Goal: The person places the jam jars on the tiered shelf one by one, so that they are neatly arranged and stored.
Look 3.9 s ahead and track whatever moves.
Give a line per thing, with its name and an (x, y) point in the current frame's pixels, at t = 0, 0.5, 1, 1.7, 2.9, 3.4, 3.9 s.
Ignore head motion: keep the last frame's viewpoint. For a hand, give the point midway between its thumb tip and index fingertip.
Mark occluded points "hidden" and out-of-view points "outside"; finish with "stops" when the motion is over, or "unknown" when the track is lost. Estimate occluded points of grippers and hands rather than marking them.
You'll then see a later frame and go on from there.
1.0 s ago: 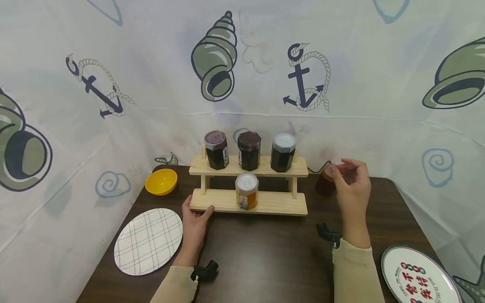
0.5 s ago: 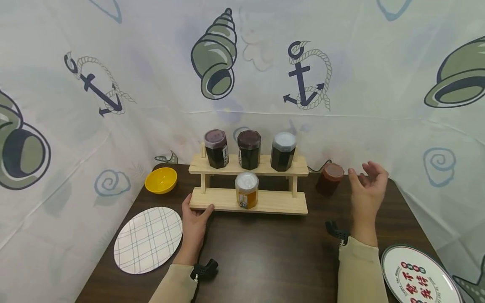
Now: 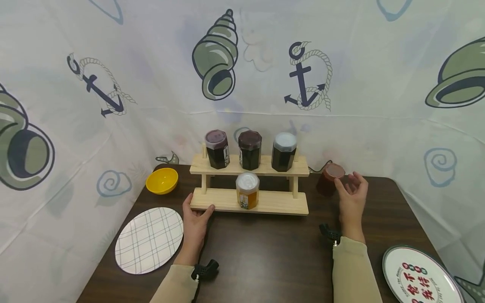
red jam jar with reddish lid: (330, 179) (330, 179) (331, 179) (330, 183) (297, 183) (284, 190) (283, 191)
right hand: (339, 175) (330, 178) (324, 181) (321, 182) (287, 184) (274, 191) (274, 192)

